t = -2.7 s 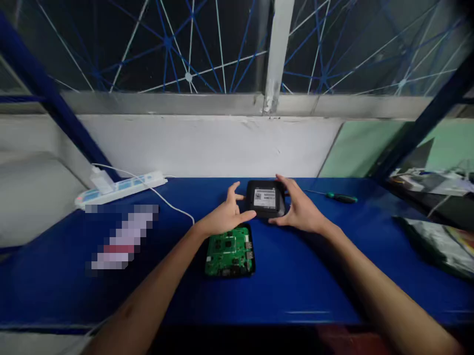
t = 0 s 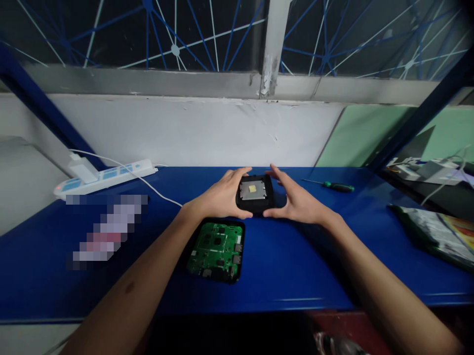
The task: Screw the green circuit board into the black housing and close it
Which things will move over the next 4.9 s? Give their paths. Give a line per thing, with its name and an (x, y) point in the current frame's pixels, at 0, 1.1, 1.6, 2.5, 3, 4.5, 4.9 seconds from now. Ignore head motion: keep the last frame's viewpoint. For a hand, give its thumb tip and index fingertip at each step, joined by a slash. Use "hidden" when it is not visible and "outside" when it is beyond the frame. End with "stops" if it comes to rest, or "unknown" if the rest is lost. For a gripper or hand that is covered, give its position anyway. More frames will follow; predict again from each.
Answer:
black housing cover with metal plate: (254, 193) (271, 214) (274, 219) (274, 221) stops
small screwdriver with clear and red handle: hidden (289, 175) (292, 181) (288, 189) stops
left hand: (250, 216)/(253, 169) (270, 242)/(264, 199) (275, 249)/(269, 201) (277, 252)/(271, 208) (278, 251)/(272, 208) (279, 246)/(274, 211) (279, 247)/(273, 213)
right hand: (266, 215)/(270, 163) (284, 176)/(283, 166) (289, 178)/(297, 161) (287, 180)/(294, 165) (292, 180)/(294, 165) (287, 180)/(296, 172) (295, 177)/(290, 172)

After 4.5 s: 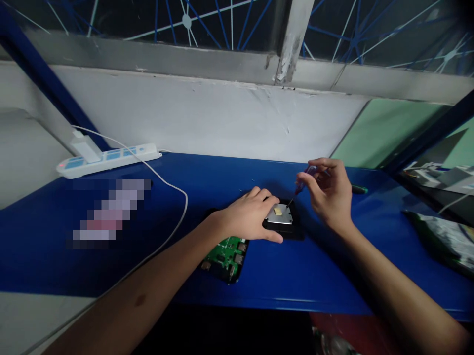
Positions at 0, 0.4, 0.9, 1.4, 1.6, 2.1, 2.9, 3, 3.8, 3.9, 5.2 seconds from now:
left hand: (285, 244)/(281, 206) (285, 244)/(280, 208) (285, 242)/(279, 208) (286, 243)/(279, 209) (286, 244)/(278, 209) (286, 244)/(278, 209) (286, 244)/(279, 208) (286, 244)/(279, 208) (286, 244)/(278, 206) (286, 243)/(278, 206) (275, 218)/(275, 214)
right hand: (300, 175)/(311, 166) (310, 172)/(305, 166) (304, 173)/(306, 161) (297, 177)/(304, 164) (305, 177)/(305, 157) (294, 181)/(300, 160) (297, 178)/(305, 163) (300, 177)/(309, 159) (303, 175)/(304, 157) (306, 175)/(304, 157) (314, 170)/(305, 159)

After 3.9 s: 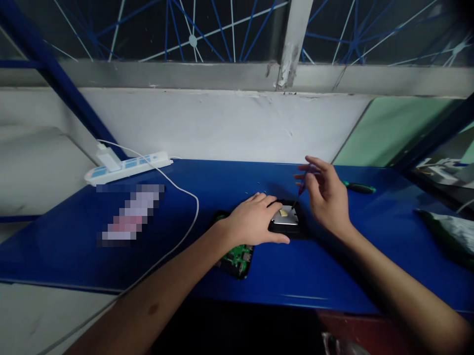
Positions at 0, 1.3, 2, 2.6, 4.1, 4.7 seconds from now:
small screwdriver with clear and red handle: (303, 186) (306, 187) (304, 190) (305, 187) (284, 187) (312, 189)
left hand: (291, 242)/(283, 206) (280, 218)/(280, 214) (281, 219)/(281, 213) (280, 218)/(281, 213) (258, 198)/(258, 201) (249, 197)/(251, 199)
right hand: (308, 177)/(306, 159) (315, 172)/(306, 161) (310, 173)/(306, 163) (314, 173)/(313, 162) (300, 178)/(304, 175) (307, 179)/(307, 171)

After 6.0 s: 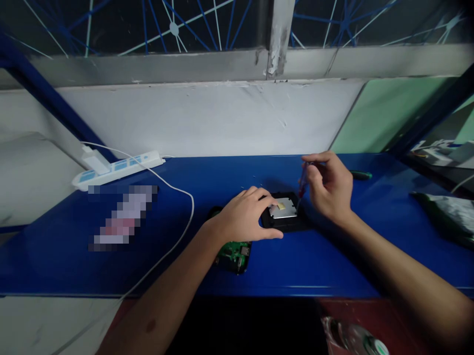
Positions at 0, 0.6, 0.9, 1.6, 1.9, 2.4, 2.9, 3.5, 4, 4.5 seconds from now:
right hand: (311, 165)/(303, 162) (301, 167)/(305, 165) (303, 166)/(301, 166) (309, 166)/(300, 161) (302, 170)/(303, 167) (300, 168)/(307, 165) (317, 165)/(301, 166) (317, 167)/(304, 169) (297, 171)/(304, 170) (310, 166)/(300, 167)

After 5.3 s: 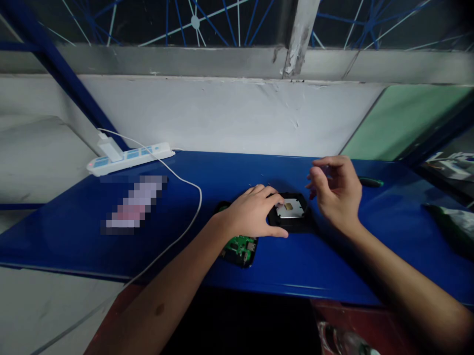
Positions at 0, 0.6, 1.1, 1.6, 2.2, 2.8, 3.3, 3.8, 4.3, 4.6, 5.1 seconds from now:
small screwdriver with clear and red handle: (313, 191) (317, 190) (318, 189) (315, 189) (313, 190) (314, 191) (311, 190) (314, 182) (291, 180) stops
left hand: (289, 237)/(285, 207) (289, 237)/(284, 209) (289, 237)/(285, 207) (289, 237)/(284, 207) (288, 237)/(284, 209) (289, 237)/(285, 207) (289, 237)/(284, 207) (290, 237)/(286, 203) (249, 183)/(263, 180) (263, 194)/(260, 191) (264, 188)/(260, 192)
right hand: (312, 170)/(314, 168) (333, 165)/(318, 169) (337, 166)/(321, 165) (315, 169)/(316, 167) (316, 169)/(312, 165) (311, 170)/(316, 164) (313, 170)/(312, 160) (333, 163)/(331, 157) (308, 169)/(315, 167) (302, 171)/(308, 168) (302, 171)/(308, 169)

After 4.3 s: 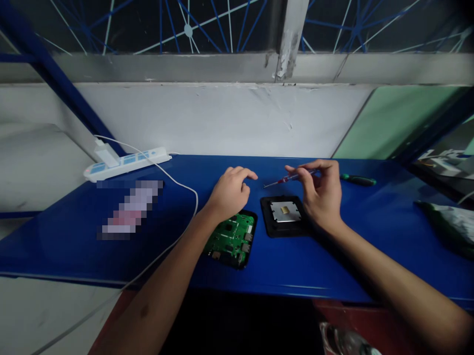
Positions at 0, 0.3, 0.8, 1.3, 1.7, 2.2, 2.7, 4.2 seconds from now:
small screwdriver with clear and red handle: (284, 180) (280, 181) (281, 181) (294, 190) (291, 189) (291, 191) (288, 192) (287, 191)
left hand: (244, 185)/(257, 181) (258, 195)/(256, 193) (259, 189)/(255, 193) (259, 189)/(257, 187) (284, 238)/(271, 207) (292, 243)/(280, 209) (293, 247)/(281, 205) (294, 248)/(284, 204)
right hand: (300, 170)/(307, 168) (294, 172)/(300, 169) (294, 172)/(300, 170) (299, 172)/(305, 163) (292, 178)/(300, 168) (290, 180)/(295, 169) (285, 184)/(289, 173) (282, 185)/(285, 173)

